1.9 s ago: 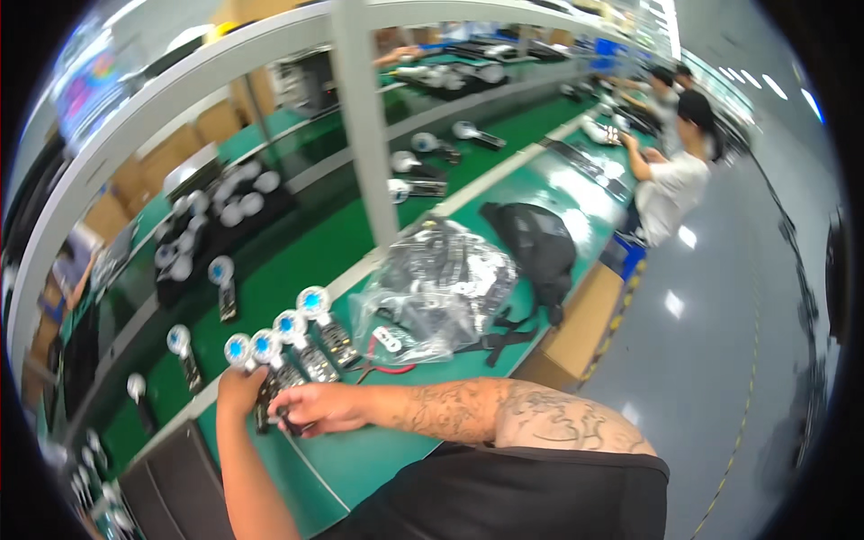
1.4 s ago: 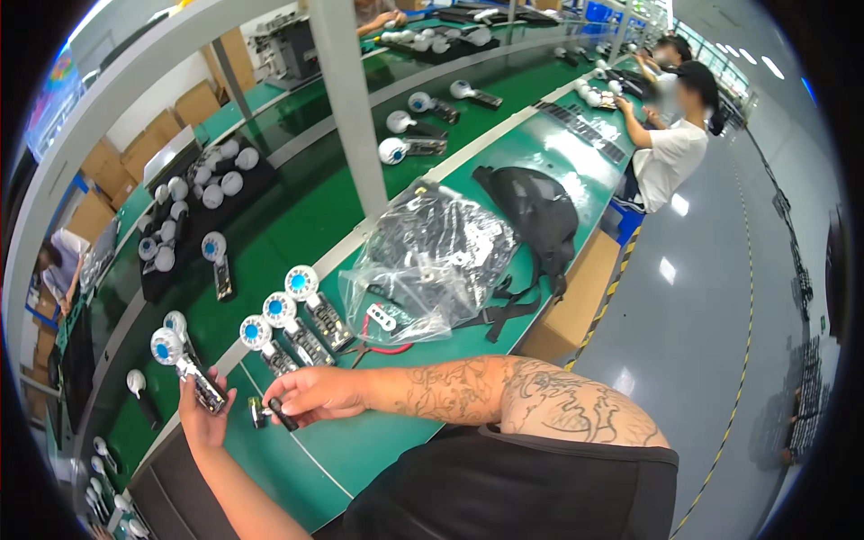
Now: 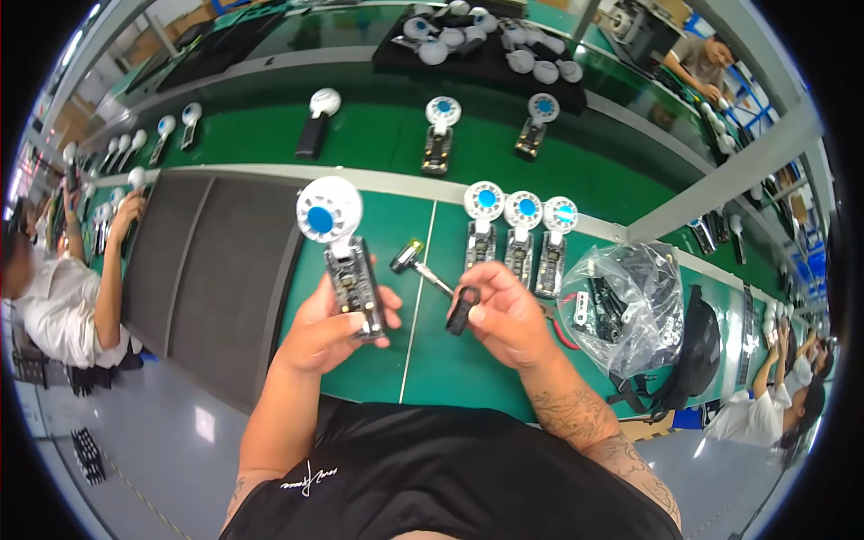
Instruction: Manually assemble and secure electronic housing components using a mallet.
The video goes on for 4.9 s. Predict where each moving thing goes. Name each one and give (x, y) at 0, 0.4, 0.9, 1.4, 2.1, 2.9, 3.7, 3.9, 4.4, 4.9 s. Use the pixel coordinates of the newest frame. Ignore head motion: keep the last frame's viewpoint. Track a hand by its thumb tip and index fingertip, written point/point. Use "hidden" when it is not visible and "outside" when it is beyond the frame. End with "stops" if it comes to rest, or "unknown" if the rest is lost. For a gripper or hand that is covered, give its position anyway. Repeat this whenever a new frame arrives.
white handheld fan with clear handle: (343, 256) (397, 238) (418, 233) (384, 252) (351, 300) (367, 310) (361, 307) (363, 301) (345, 325) (290, 296)
small black plastic cover piece: (462, 309) (409, 275) hidden hidden hidden hidden hidden hidden hidden (311, 324)
white handheld fan with clear handle: hidden hidden (219, 233) (219, 233) (219, 233) (242, 217) (137, 217) stops
left hand: (359, 322)/(370, 260) (417, 316)/(393, 241) (417, 305)/(391, 242) (398, 319)/(372, 261) (351, 371)/(348, 307) (237, 253)/(221, 232) (152, 248)/(130, 239) (254, 306)/(248, 272) (355, 384)/(355, 333) (323, 352)/(316, 297)
right hand: (469, 316)/(463, 279) (413, 296)/(413, 264) (425, 294)/(429, 272) (406, 316)/(399, 285) (374, 353)/(357, 326) (376, 338)/(370, 333) (370, 336)/(362, 337) (375, 330)/(364, 329) (357, 376)/(356, 369) (434, 280)/(427, 261)

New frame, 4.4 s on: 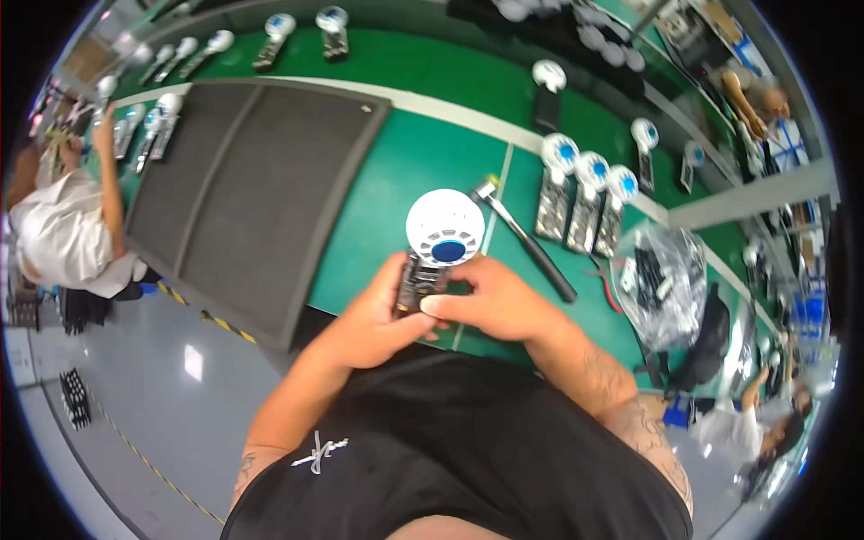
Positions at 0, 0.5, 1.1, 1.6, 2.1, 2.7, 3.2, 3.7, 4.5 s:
white handheld fan with clear handle: (435, 252) (394, 206) (416, 185) (419, 199) (416, 194) (424, 203) (448, 219) (447, 219) (423, 190)
small black plastic cover piece: hidden (400, 245) (421, 236) (420, 234) (418, 225) (424, 231) hidden hidden (430, 228)
mallet with yellow and black head: (521, 236) (509, 220) (527, 296) (503, 240) (464, 245) (526, 219) (535, 166) (539, 182) (644, 309)
left hand: (431, 318)/(435, 265) (412, 277)/(407, 219) (433, 267)/(426, 208) (430, 268)/(422, 211) (420, 280)/(417, 193) (428, 261)/(432, 210) (436, 248)/(456, 229) (440, 252)/(458, 223) (427, 274)/(423, 179)
right hand: (434, 310)/(429, 304) (513, 228)/(508, 208) (538, 318)/(539, 285) (484, 264)/(471, 219) (479, 275)/(458, 242) (513, 246)/(507, 213) (474, 230)/(480, 169) (471, 235)/(479, 169) (518, 283)/(501, 245)

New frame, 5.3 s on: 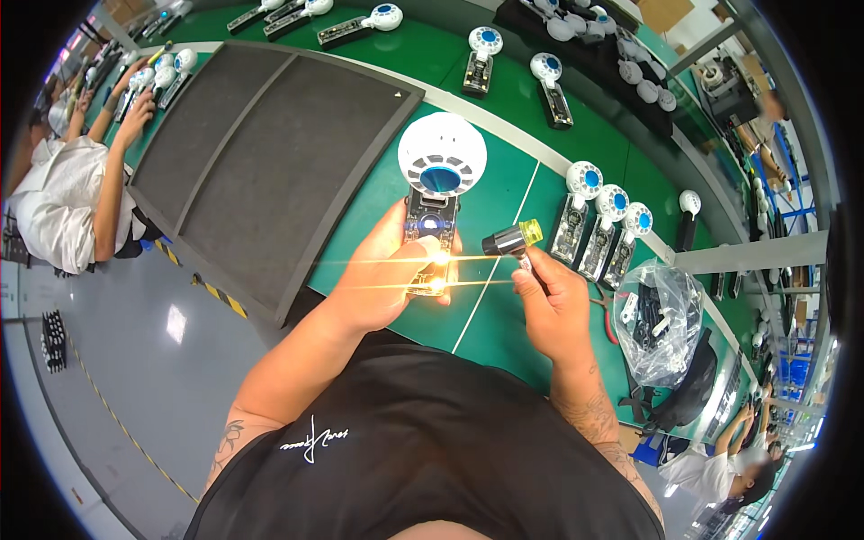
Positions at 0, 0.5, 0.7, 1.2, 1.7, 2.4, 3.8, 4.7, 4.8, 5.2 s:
white handheld fan with clear handle: (436, 202) (443, 205) (439, 204) (438, 210) (461, 234) (609, 129) (676, 196) stops
mallet with yellow and black head: (524, 261) (488, 280) (486, 277) (492, 277) (508, 301) stops
white handheld fan with clear handle: (298, 16) (298, 16) (298, 16) (298, 16) (298, 16) (298, 16) (412, 27) (502, 144) stops
white handheld fan with clear handle: (257, 13) (257, 13) (257, 13) (257, 13) (257, 13) (257, 13) (257, 13) (343, 14) (347, 22) (451, 122)
left hand: (434, 250)/(449, 213) (437, 251)/(456, 214) (437, 247)/(456, 211) (432, 230)/(448, 221) (457, 296)/(470, 250) (415, 198)/(424, 174) (403, 71)/(386, 61) (336, 61)/(323, 48) (340, 66)/(326, 51) (470, 198)/(456, 145)
right hand: (519, 281)/(512, 255) (494, 289)/(495, 272) (487, 288)/(489, 270) (488, 284)/(490, 267) (438, 307)/(469, 237) (590, 136)/(604, 138) (540, 358)/(539, 347) (537, 355)/(537, 345) (537, 354)/(537, 343) (539, 348)/(538, 336)

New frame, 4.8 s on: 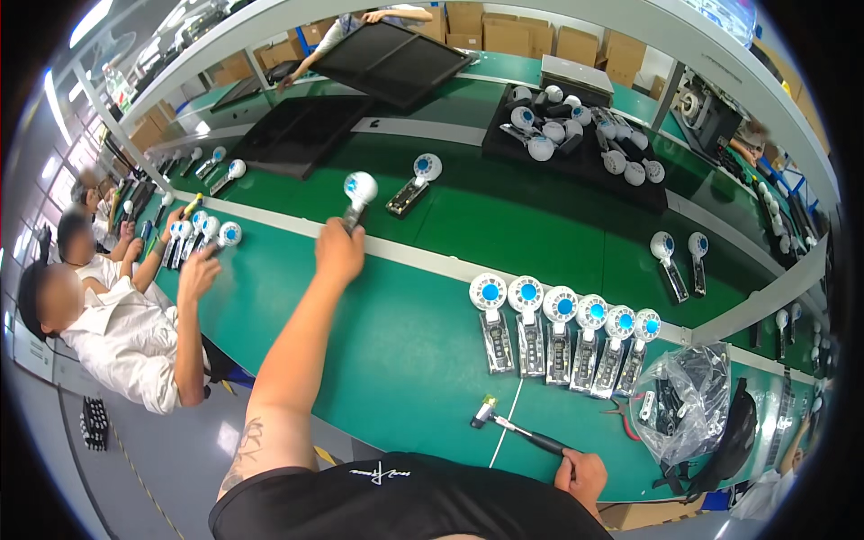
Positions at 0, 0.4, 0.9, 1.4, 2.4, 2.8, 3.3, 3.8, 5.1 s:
white handheld fan with clear handle: (493, 321) (493, 321) (493, 321) (493, 321) (493, 321) (493, 321) (493, 321) (493, 321) (349, 357)
white handheld fan with clear handle: (355, 204) (457, 291) (460, 294) hidden hidden hidden hidden hidden hidden
left hand: (359, 238)/(344, 223) (487, 348)/(469, 304) (499, 357)/(479, 303) (479, 305)/(464, 278) (472, 238)/(474, 214) (491, 245)/(485, 220) (456, 297)/(441, 259) (389, 421)/(375, 416) (385, 401)/(393, 372)
right hand: (565, 462)/(564, 454) (564, 459)/(562, 450) (563, 457)/(562, 449) (564, 461)/(562, 453) (564, 459)/(562, 451) (566, 458)/(563, 452) (570, 456)/(566, 449) (531, 428)/(530, 408) (422, 394)/(413, 369)

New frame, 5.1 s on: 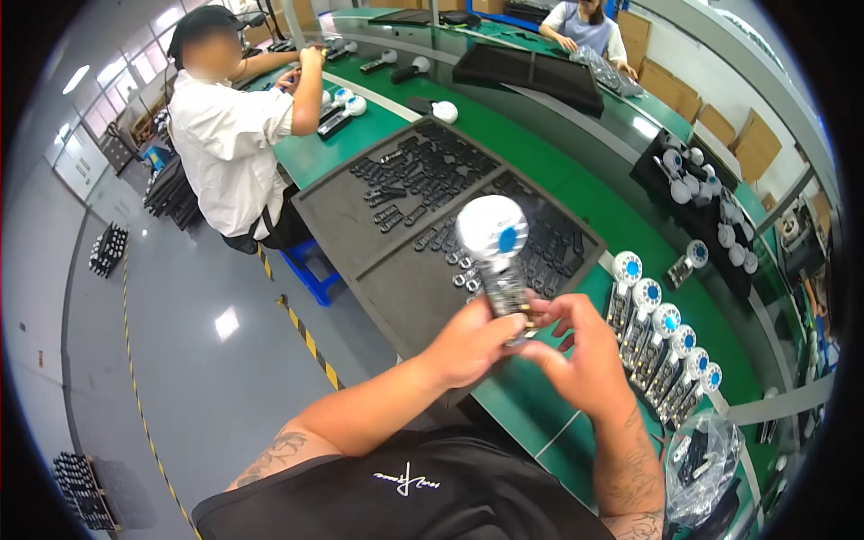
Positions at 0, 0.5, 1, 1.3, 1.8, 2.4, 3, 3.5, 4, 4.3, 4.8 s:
mallet with yellow and black head: (596, 419) (596, 419) (596, 419) (596, 419) (596, 419) (596, 419) (594, 399) (638, 437) (592, 404) (587, 410) (587, 410)
white handheld fan with clear handle: (498, 267) (454, 278) (505, 279) (597, 315) (550, 307) (573, 321) (580, 319) (581, 329) (570, 335) (574, 326) (582, 313)
small black plastic cover piece: hidden (533, 304) (534, 314) (557, 335) (592, 368) (567, 349) (571, 351) (568, 357) hidden hidden hidden
left hand: (521, 324)/(535, 301) (448, 326)/(455, 299) (512, 326)/(506, 295) (563, 355)/(566, 314) (562, 364)/(569, 328) (554, 381)/(571, 334) (560, 375)/(579, 337) (560, 383)/(577, 347) (561, 368)/(573, 345) (563, 357)/(574, 332) (566, 340)/(577, 319)
right hand: (551, 334)/(560, 305) (546, 305)/(543, 306) (548, 331)/(549, 322) (570, 370)/(583, 359) (594, 377)/(600, 346) (577, 384)/(587, 367) (611, 408)/(621, 389) (595, 389)/(604, 358) (595, 407)/(598, 387) (582, 404)/(588, 381) (579, 408)/(587, 383)

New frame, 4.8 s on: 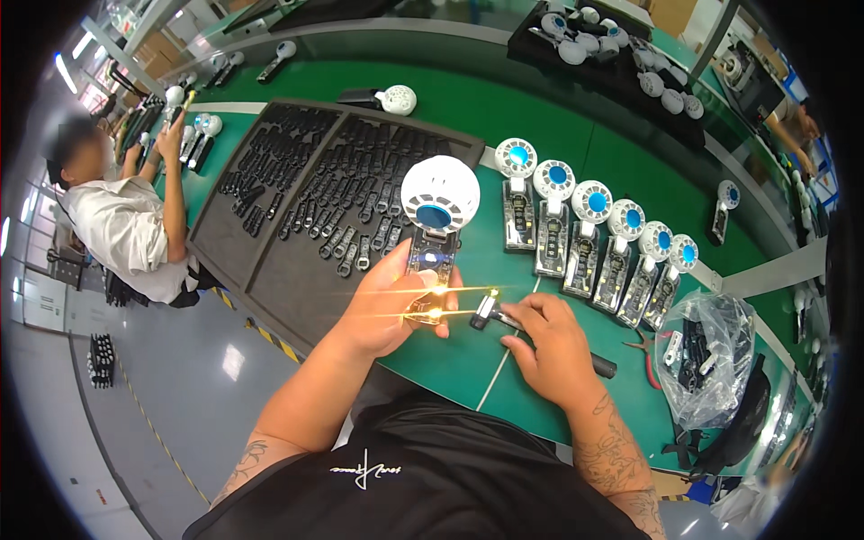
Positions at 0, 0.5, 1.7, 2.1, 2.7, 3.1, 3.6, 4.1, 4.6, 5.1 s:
white handheld fan with clear handle: (435, 236) (450, 210) (625, 142) (625, 142) (625, 142) (625, 142) (625, 142) (625, 142) (625, 142) (657, 159)
white handheld fan with clear handle: hidden hidden (372, 215) (351, 292) (361, 281) (347, 276) (265, 245) (328, 248) (373, 248) (358, 262)
small black plastic cover piece: hidden hidden hidden hidden hidden hidden (382, 244) (376, 294) (439, 337) (439, 337)
left hand: (432, 275)/(447, 242) (434, 264)/(445, 227) (370, 292)/(407, 223) (359, 350)/(378, 286) (362, 346)/(387, 289) (353, 347)/(368, 283) (305, 281)/(291, 234) (356, 298)/(339, 246) (400, 307)/(393, 244) (377, 315)/(371, 256)
right hand: (511, 337)/(508, 306) (512, 340)/(507, 310) (688, 245)/(692, 231) (678, 234)/(681, 232) (703, 344)/(704, 336) (634, 337)/(635, 322) (410, 253)/(407, 249) (395, 304)/(398, 293) (600, 192)/(604, 191) (649, 203)/(645, 196)

